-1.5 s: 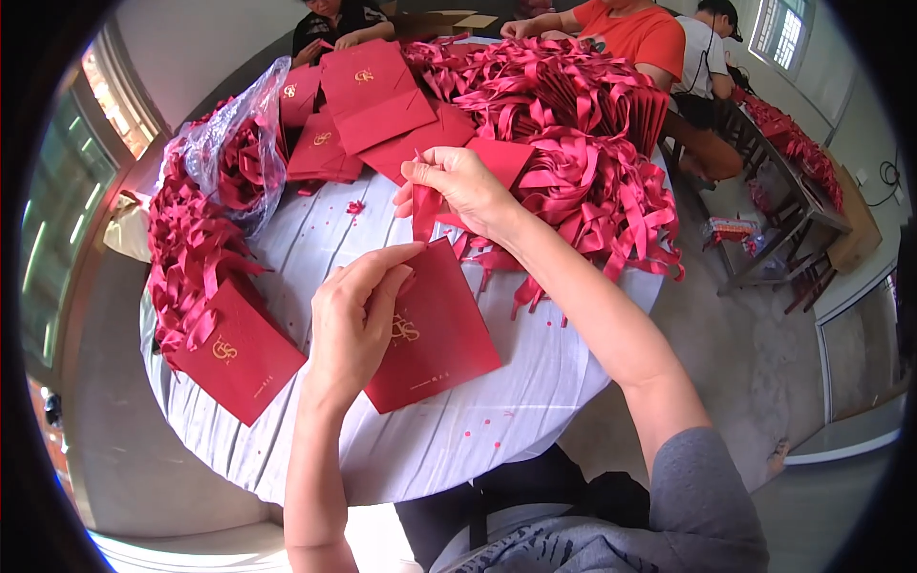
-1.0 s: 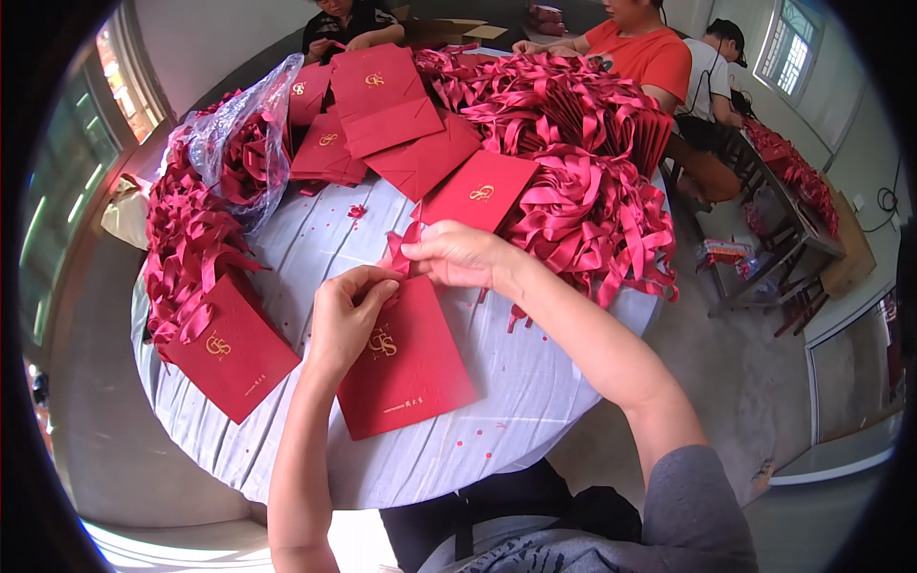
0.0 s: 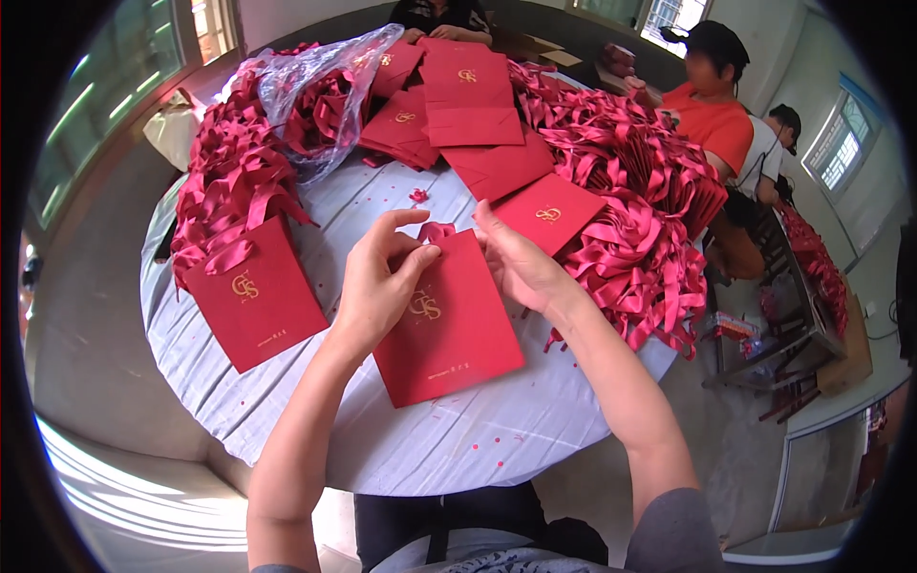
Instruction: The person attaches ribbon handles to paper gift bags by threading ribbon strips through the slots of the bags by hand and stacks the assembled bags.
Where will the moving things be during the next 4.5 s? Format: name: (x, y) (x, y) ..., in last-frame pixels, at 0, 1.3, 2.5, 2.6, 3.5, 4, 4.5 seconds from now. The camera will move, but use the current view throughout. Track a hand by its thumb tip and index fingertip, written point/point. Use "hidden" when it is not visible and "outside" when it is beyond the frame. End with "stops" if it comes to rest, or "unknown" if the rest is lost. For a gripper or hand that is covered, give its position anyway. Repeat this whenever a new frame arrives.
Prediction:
red paper gift bag with gold logo: (444, 319) (457, 321) (241, 281) (244, 275) (216, 240) (205, 226) (218, 222)
red paper gift bag with gold logo: (256, 295) (256, 295) hidden hidden (251, 300) (236, 287) (249, 275)
red satin ribbon strip: (434, 233) (445, 259) (229, 234) (232, 228) (218, 200) (213, 180) (219, 183)
left hand: (430, 249)/(423, 218) (416, 237)/(423, 239) (241, 295)/(203, 266) (240, 288)/(207, 261) (217, 250)/(212, 227) (204, 234)/(208, 213) (217, 232)/(217, 214)
right hand: (478, 207)/(449, 246) (471, 223)/(474, 236) (291, 295)/(304, 256) (288, 288)/(303, 249) (253, 246)/(254, 222) (245, 237)/(242, 214) (250, 231)/(259, 195)

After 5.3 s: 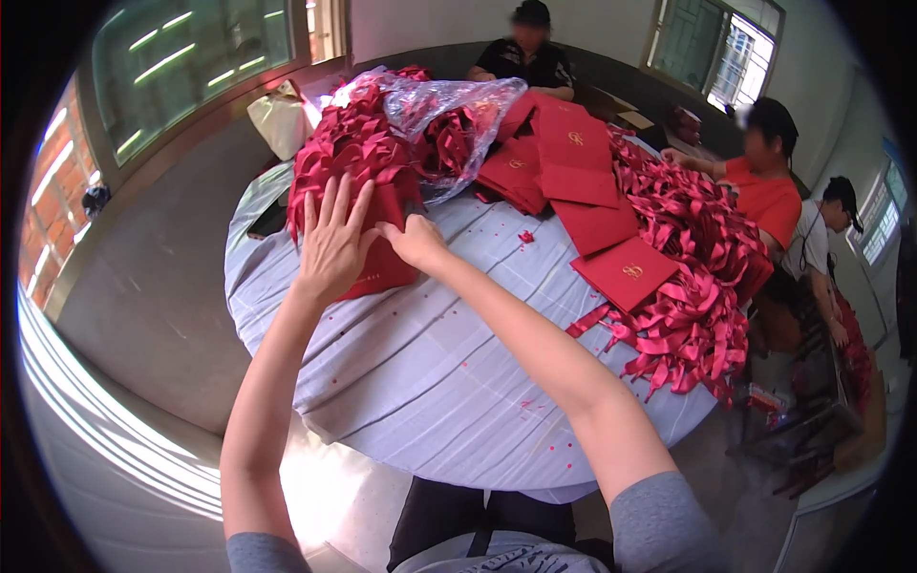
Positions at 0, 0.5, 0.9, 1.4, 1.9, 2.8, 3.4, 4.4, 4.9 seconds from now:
red paper gift bag with gold logo: (576, 153) (576, 153) (576, 153) (583, 156) (582, 172) (544, 256) (524, 264) (585, 328) (578, 324)
red satin ribbon strip: hidden hidden hidden (673, 305) (675, 262) (526, 332) (575, 297) (608, 316) (619, 319)
stack of flat red paper bags: hidden hidden hidden (570, 171) (577, 186) (540, 198) stops
left hand: (371, 231)/(368, 183) (355, 231)/(366, 185) (474, 211)/(495, 182) (554, 188)/(526, 168) (576, 202)/(531, 186) (490, 285)/(478, 285) (475, 214)/(471, 200) (546, 306)/(576, 288) (534, 294)/(543, 284)
right hand: (376, 224)/(402, 235) (580, 261)/(574, 253) (690, 282)/(690, 276) (675, 305)/(678, 302) (682, 271)/(687, 267) (546, 325)/(547, 323) (572, 299)/(568, 294) (598, 320)/(604, 290) (605, 320)/(609, 289)

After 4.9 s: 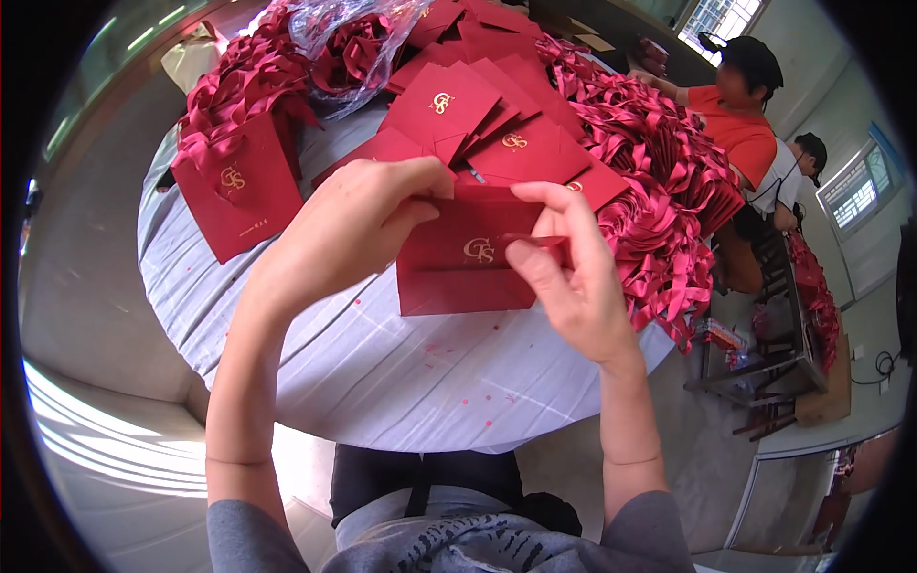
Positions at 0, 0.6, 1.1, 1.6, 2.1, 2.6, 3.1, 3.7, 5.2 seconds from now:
red paper gift bag with gold logo: (473, 251) (457, 238) (462, 247) (470, 246) (490, 228) (498, 253) (536, 246) (507, 253) (550, 247)
red satin ribbon strip: (539, 244) (492, 222) (482, 228) (480, 238) (481, 240) (520, 276) (502, 278) (507, 294) (610, 358)
left hand: (422, 212)/(435, 199) (406, 199)/(429, 179) (419, 211)/(431, 195) (429, 215)/(437, 203) (442, 232)/(456, 205) (463, 259)/(468, 228) (472, 272)/(485, 243) (453, 248)/(477, 211) (520, 223)/(536, 202)
right hand: (517, 244)/(525, 203) (471, 213)/(480, 214) (461, 221)/(474, 225) (462, 223)/(470, 230) (467, 233)/(480, 233) (497, 238)/(515, 244) (471, 160)/(471, 175) (530, 155)/(540, 183) (678, 382)/(684, 362)

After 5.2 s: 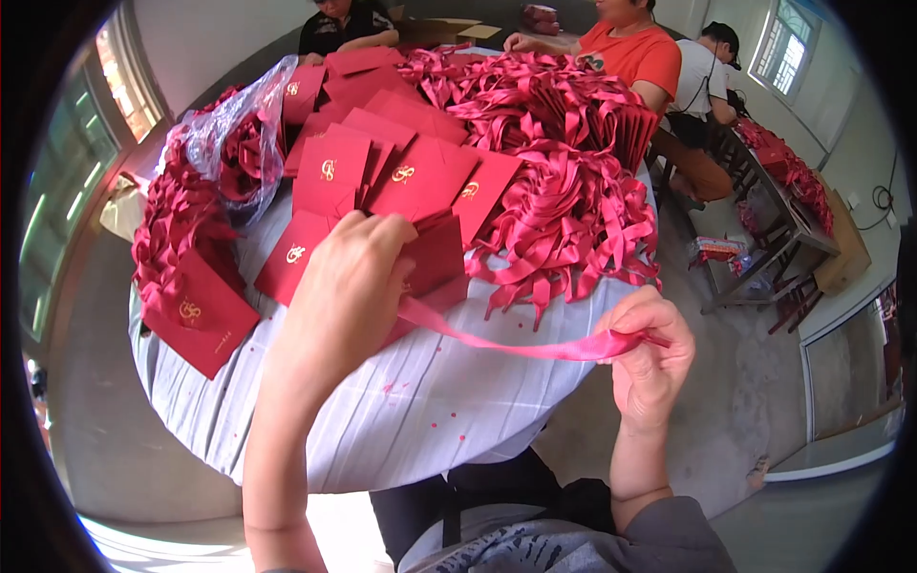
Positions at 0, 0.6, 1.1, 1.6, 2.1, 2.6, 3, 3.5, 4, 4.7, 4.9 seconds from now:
red paper gift bag with gold logo: (418, 276) (434, 295) (437, 296) (448, 291) (457, 300) (477, 298) (494, 310) (498, 308) stops
red satin ribbon strip: (523, 350) (452, 359) (440, 304) (449, 299) (458, 316) (501, 332) (510, 339) (498, 242) (498, 230) (501, 211) (507, 210)
left hand: (397, 264)/(403, 239) (410, 245)/(416, 237) (417, 261)/(425, 250) (428, 285)/(439, 257) (437, 285)/(452, 249) (457, 283)/(452, 253) (472, 302)/(479, 283) (480, 297)/(477, 281) (475, 295)/(479, 278) (486, 305)/(479, 286) (475, 298)/(473, 291)
right hand: (609, 346)/(610, 322) (496, 287)/(473, 277) (452, 277)/(464, 293) (467, 285)/(484, 301) (471, 282)/(486, 268) (486, 282)/(482, 273) (495, 288)/(499, 287) (505, 160)/(489, 173) (495, 201)/(477, 207) (479, 254)/(460, 255) (472, 244)/(462, 254)

